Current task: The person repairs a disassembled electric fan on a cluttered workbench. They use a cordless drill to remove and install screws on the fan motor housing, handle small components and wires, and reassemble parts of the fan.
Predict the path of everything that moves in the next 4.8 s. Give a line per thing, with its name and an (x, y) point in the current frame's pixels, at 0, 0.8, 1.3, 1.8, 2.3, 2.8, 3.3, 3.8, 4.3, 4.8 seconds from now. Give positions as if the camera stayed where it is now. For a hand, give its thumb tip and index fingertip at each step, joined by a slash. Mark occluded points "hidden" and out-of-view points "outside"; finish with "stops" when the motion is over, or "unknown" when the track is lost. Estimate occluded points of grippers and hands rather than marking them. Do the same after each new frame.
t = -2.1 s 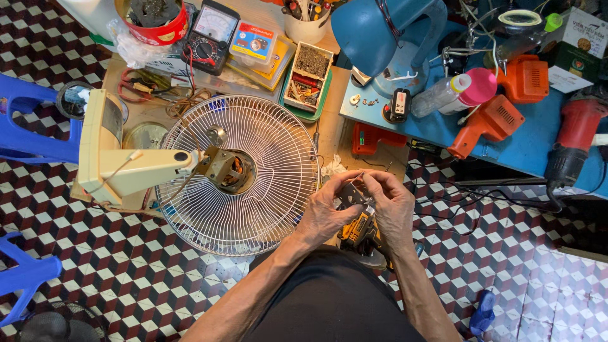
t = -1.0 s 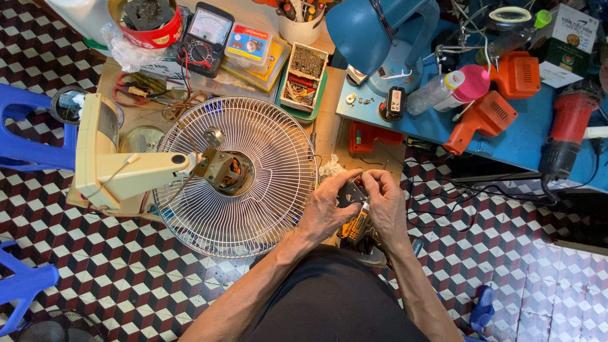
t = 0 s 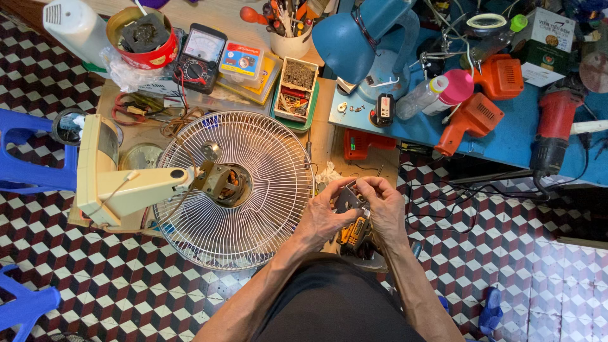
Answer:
grey metal bracket: (348, 200) (348, 202) (348, 205) (349, 208) (353, 212) (356, 215) (359, 214) (360, 211) stops
left hand: (358, 213)/(354, 181) (360, 212)/(354, 180) (358, 215)/(356, 182) (358, 221)/(359, 187) (361, 223)/(359, 188) (364, 225)/(361, 190) (367, 224)/(364, 189) (366, 222)/(363, 187) (368, 218)/(360, 185) (368, 217)/(361, 184)
right hand: (362, 184)/(359, 182) (365, 183)/(356, 184) (362, 190)/(361, 190) (368, 191)/(362, 192) (371, 194)/(365, 193) (374, 195)/(366, 195) (376, 190)/(364, 198) (377, 187)/(365, 198) (372, 188)/(369, 186) (371, 190)/(373, 186)

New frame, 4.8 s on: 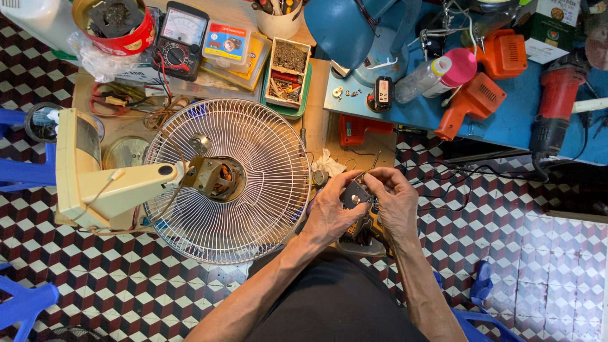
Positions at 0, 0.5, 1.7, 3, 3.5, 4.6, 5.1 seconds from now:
grey metal bracket: (356, 196) (357, 194) (359, 195) (343, 195) (337, 190) (326, 178) (326, 179)
left hand: (367, 206)/(359, 172) (366, 204)/(361, 170) (367, 205)/(363, 170) (355, 206)/(348, 181) (335, 192)/(338, 178) (345, 187)/(326, 159) (348, 184)/(324, 156)
right hand: (369, 178)/(371, 173) (370, 177)/(371, 174) (377, 171)/(377, 167) (356, 181)/(355, 177) (357, 175)/(356, 170) (339, 158)/(337, 153) (338, 158)/(333, 155)

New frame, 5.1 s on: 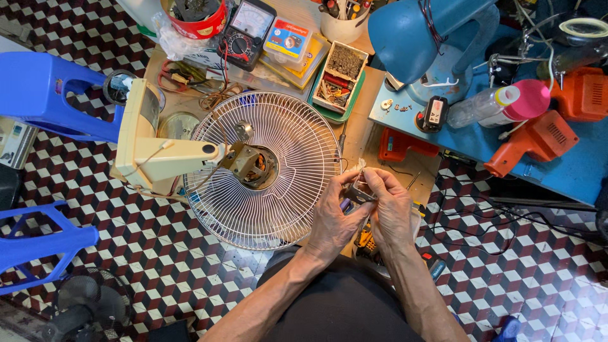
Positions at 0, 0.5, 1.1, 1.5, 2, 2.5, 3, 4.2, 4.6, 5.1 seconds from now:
grey metal bracket: (356, 194) (365, 193) (360, 191) (361, 206) (353, 215) (343, 214) (348, 181) (354, 161) (357, 153) (344, 157)
yellow and black cordless drill: (367, 238) (367, 238) (367, 238) (367, 238) (367, 238) (387, 232) (460, 262) (442, 225) (470, 221) (461, 223)
left hand: (377, 204)/(359, 171) (372, 203)/(373, 172) (369, 203)/(366, 175) (366, 199)/(366, 195) (363, 205)/(361, 203) (347, 188)/(355, 196) (345, 152)/(353, 158) (346, 133)/(357, 137) (343, 115)/(357, 121) (326, 121)/(340, 130)
right hand: (373, 175)/(368, 171) (384, 178)/(378, 174) (387, 181)/(380, 178) (381, 198)/(375, 201) (386, 244)/(390, 235) (387, 262)/(407, 228) (418, 265)/(415, 255) (408, 240)/(409, 226) (426, 225)/(425, 205) (421, 231)/(418, 210)

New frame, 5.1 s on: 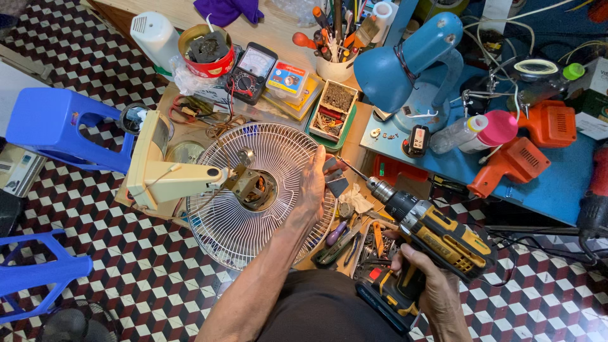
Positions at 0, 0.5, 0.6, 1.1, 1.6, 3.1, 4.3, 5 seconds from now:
grey metal bracket: (336, 181) (337, 182) (337, 182) (336, 182) (335, 183) (334, 187) (361, 236) (449, 264)
yellow and black cordless drill: (441, 237) (438, 239) (437, 240) (436, 237) (433, 235) (422, 242) (399, 272) (379, 274)
left hand: (319, 149)/(333, 157) (322, 147)/(332, 157) (322, 147)/(331, 158) (321, 149)/(331, 159) (321, 150)/(329, 159) (325, 157)/(331, 166) (359, 215)/(368, 224) (458, 242)/(447, 247)
right hand: (409, 249)/(406, 230) (400, 248)/(395, 236) (399, 248)/(393, 236) (400, 248)/(394, 237) (399, 248)/(396, 233) (392, 254)/(392, 243) (413, 299)/(430, 268) (451, 275)/(472, 242)

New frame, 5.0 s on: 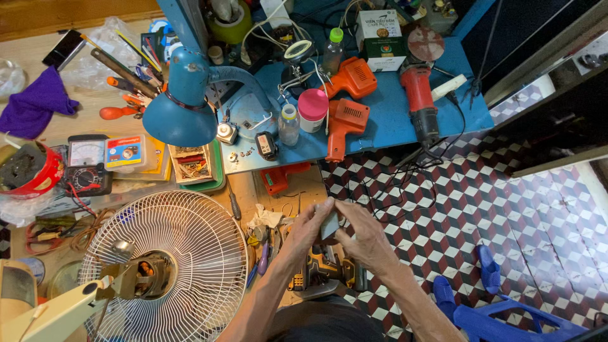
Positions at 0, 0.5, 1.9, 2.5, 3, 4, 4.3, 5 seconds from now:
grey metal bracket: (330, 225) (321, 216) (382, 114) stops
small round motor with wires: (259, 233) (259, 233) (259, 233) (261, 226) (267, 232) (245, 274) (237, 281) (231, 256)
left hand: (325, 204)/(330, 210) (307, 188)/(338, 215) (182, 276)/(191, 265) (149, 296)/(163, 284) (193, 268)/(205, 255) (214, 278)/(228, 264) (216, 260)/(227, 253) (206, 223)/(224, 210)
right hand: (335, 233)/(332, 197) (329, 230)/(323, 191) (267, 216)/(265, 205) (244, 226)/(254, 219) (248, 235)/(254, 226) (248, 266)/(248, 255) (234, 236)/(230, 234) (228, 194)/(226, 199)

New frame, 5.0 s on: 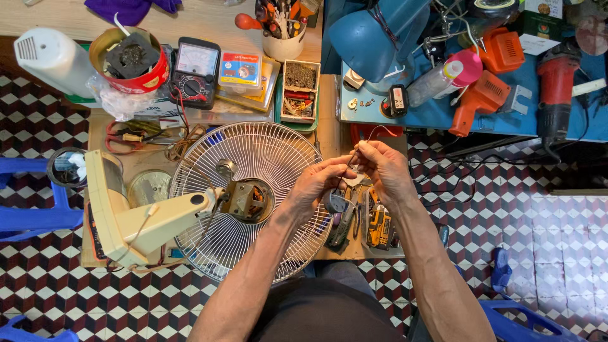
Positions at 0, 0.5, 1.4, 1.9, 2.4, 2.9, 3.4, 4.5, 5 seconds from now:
small round motor with wires: (335, 202) (343, 182) (331, 186) (328, 191) (329, 190) (329, 190) (337, 189) hidden hidden
left hand: (343, 167)/(353, 158) (346, 149)/(350, 145) (330, 155)/(334, 152) (335, 160)/(336, 152) (330, 157)/(331, 153) (331, 155)/(334, 157) (347, 158)/(351, 162) (359, 161)/(358, 167) (357, 160)/(357, 170)
right hand: (366, 144)/(359, 148) (371, 139)/(354, 148) (340, 142)/(332, 145) (350, 140)/(343, 142) (343, 134)/(340, 140) (341, 139)/(337, 145) (353, 146)/(349, 149) (364, 147)/(361, 159) (375, 140)/(370, 150)

